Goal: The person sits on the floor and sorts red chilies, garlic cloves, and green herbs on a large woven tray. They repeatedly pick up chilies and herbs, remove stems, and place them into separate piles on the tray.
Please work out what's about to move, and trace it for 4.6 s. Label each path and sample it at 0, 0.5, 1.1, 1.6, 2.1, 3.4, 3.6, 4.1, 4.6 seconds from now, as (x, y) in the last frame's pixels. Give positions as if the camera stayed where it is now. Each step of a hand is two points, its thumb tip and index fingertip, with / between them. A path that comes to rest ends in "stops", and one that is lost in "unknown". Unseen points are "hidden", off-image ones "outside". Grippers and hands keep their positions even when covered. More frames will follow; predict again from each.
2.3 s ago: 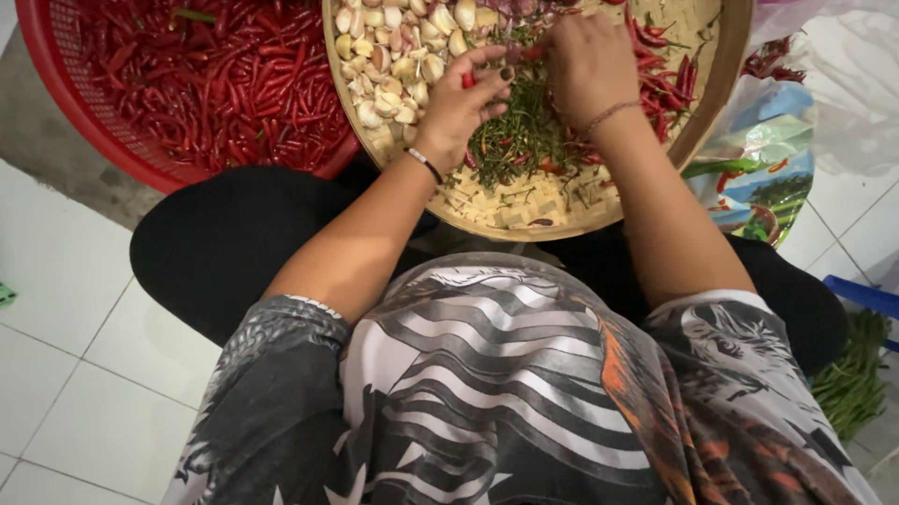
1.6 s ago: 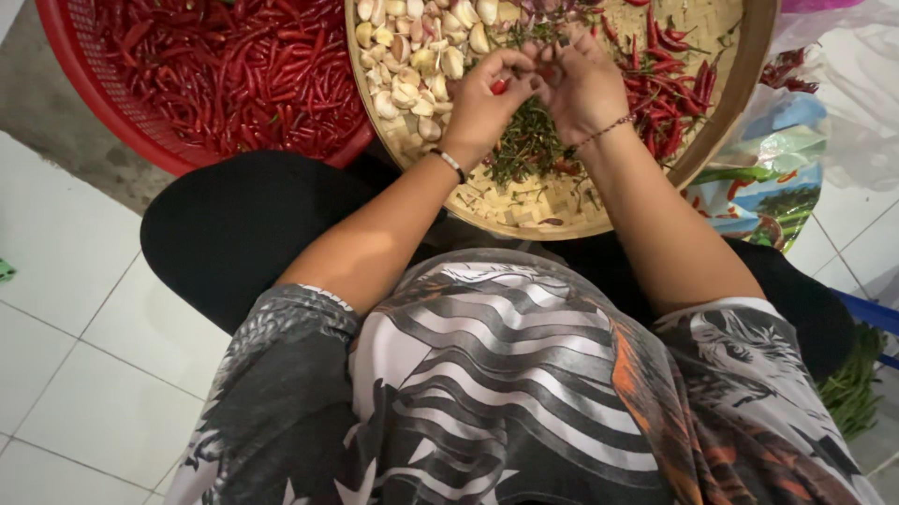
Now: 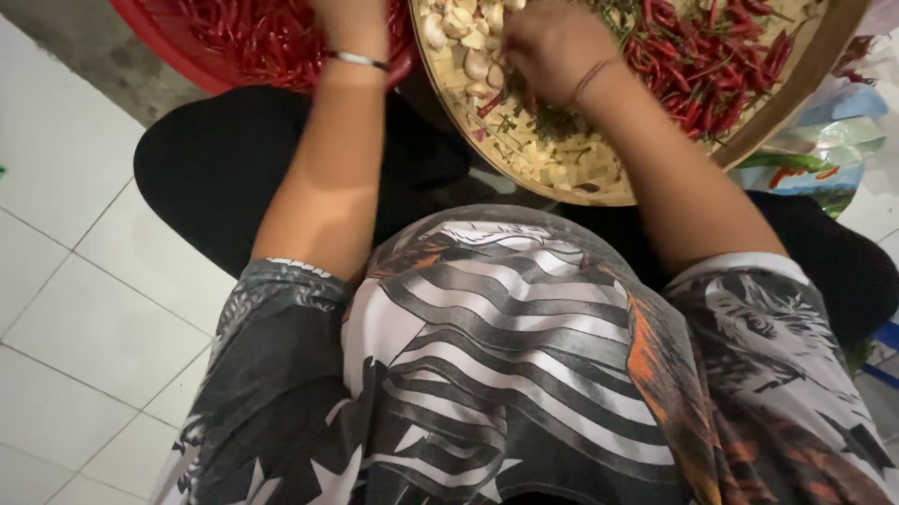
small bunch of red chilies: hidden hidden hidden (580, 39) hidden hidden hidden hidden (510, 15)
right hand: (505, 49)/(509, 42) outside outside (594, 13)/(594, 26) outside outside outside (560, 9)/outside outside

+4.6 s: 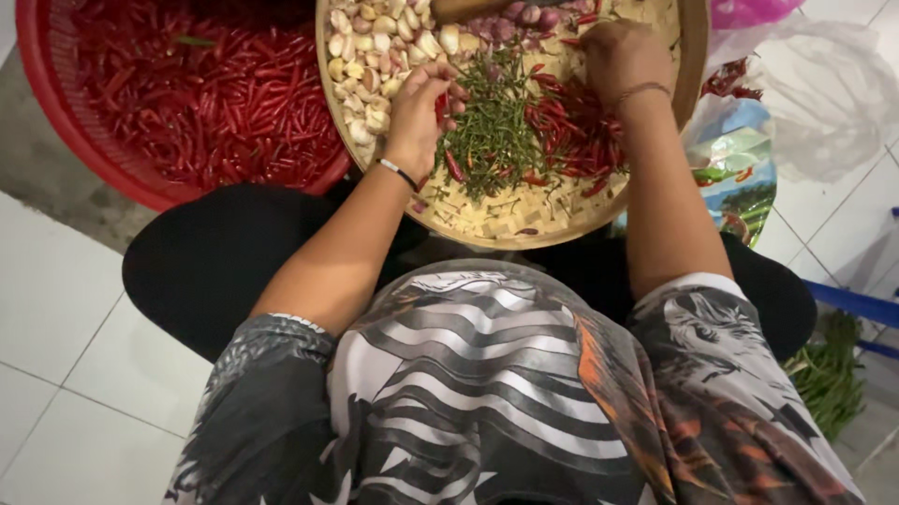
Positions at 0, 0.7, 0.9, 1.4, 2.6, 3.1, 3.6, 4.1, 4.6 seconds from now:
small bunch of red chilies: (441, 105) (458, 106) (454, 119) (466, 130) hidden hidden hidden hidden hidden
small bunch of red chilies: hidden hidden hidden hidden hidden (485, 91) (432, 70) (419, 91) (429, 95)
left hand: (442, 80)/(453, 75) (455, 82)/(464, 84) (457, 92)/(468, 91) (478, 100)/(484, 96) (306, 45)/(307, 36) (475, 86)/(480, 81) (425, 56)/(436, 61) (418, 59)/(428, 58) (485, 97)/(487, 95)
right hand: (580, 42)/(582, 37) (480, 110)/(476, 104) (554, 55)/(544, 37) (558, 52)/(561, 41) (563, 71)/(563, 63) (498, 99)/(495, 92) (519, 94)/(514, 93) (542, 56)/(542, 51) (498, 80)/(496, 76)

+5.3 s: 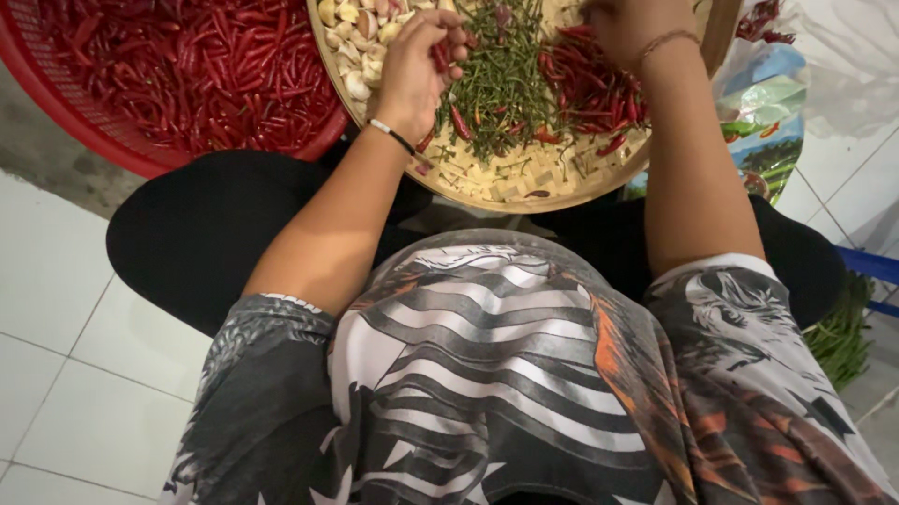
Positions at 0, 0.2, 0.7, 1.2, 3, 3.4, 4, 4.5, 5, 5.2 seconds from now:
small bunch of red chilies: (440, 56) (446, 63) (468, 92) (462, 45) hidden hidden hidden hidden hidden hidden
red chili: hidden hidden hidden hidden hidden (519, 48) (503, 75) (488, 72) (474, 70) (468, 69)
left hand: (439, 30)/(456, 22) (450, 33)/(464, 31) (485, 56)/(492, 41) (454, 19)/(461, 20) unknown
right hand: (590, 11)/(598, 7) (574, 55)/(583, 39) (499, 60)/(497, 48) (526, 40)/(524, 44) (567, 22)/(566, 14) (526, 25)/(523, 21) (539, 18)/(540, 18) (556, 27)/(566, 19) (527, 22)/(526, 18) (554, 50)/(564, 47)

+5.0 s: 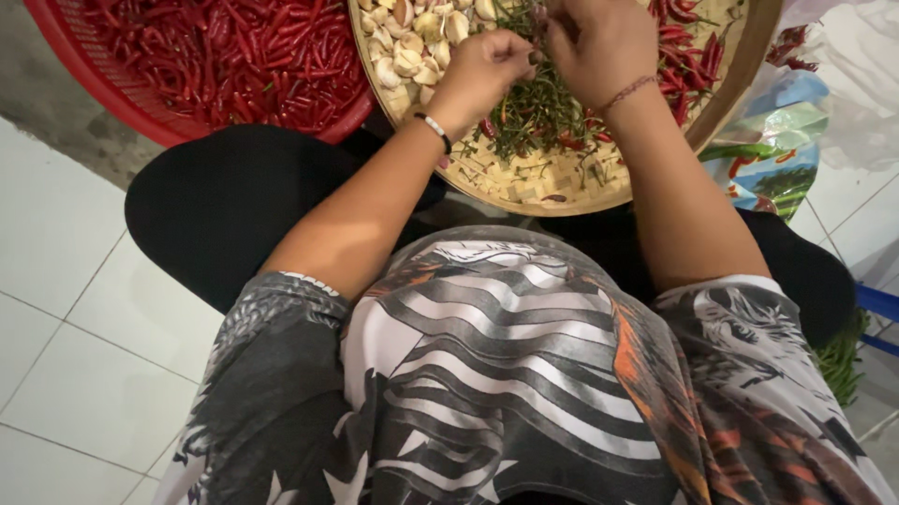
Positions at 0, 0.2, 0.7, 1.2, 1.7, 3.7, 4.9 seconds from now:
red chili: (502, 71) (495, 69) (503, 59) (508, 92) (476, 59) hidden hidden
red chili: hidden hidden (564, 43) (534, 68) hidden hidden hidden
left hand: (533, 55)/(538, 55) (501, 44)/(516, 40) (528, 66)/(534, 43) (524, 59)/(536, 62) (484, 28)/(498, 24) unknown
right hand: (561, 27)/(560, 23) (582, 58)/(592, 56) (584, 63)/(579, 56) (552, 87)/(543, 88) (596, 65)/(603, 63) (548, 83)/(544, 76) (563, 66)/(556, 61)

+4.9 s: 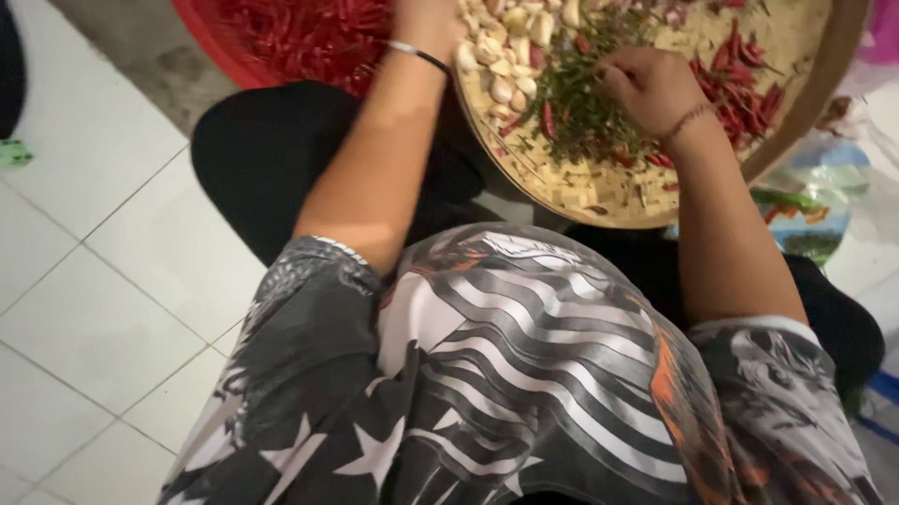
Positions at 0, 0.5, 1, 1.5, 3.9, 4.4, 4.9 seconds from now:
small bunch of red chilies: hidden hidden (601, 65) (583, 54) (544, 64) (566, 76) (543, 69)
right hand: (615, 71)/(608, 65) (659, 100)/(666, 84) (619, 78)/(622, 55) (619, 71)/(616, 74) unknown

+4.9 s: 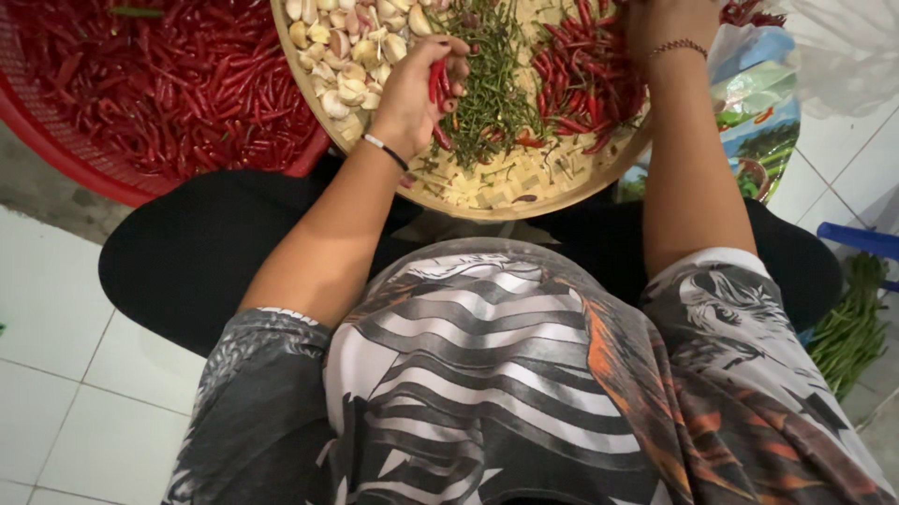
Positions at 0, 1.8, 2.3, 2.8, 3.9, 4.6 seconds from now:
red chili: hidden outside outside hidden (429, 43) outside
left hand: (442, 49)/(459, 53) (286, 36)/(275, 23) unknown
right hand: outside outside outside outside outside (480, 5)/(478, 7)

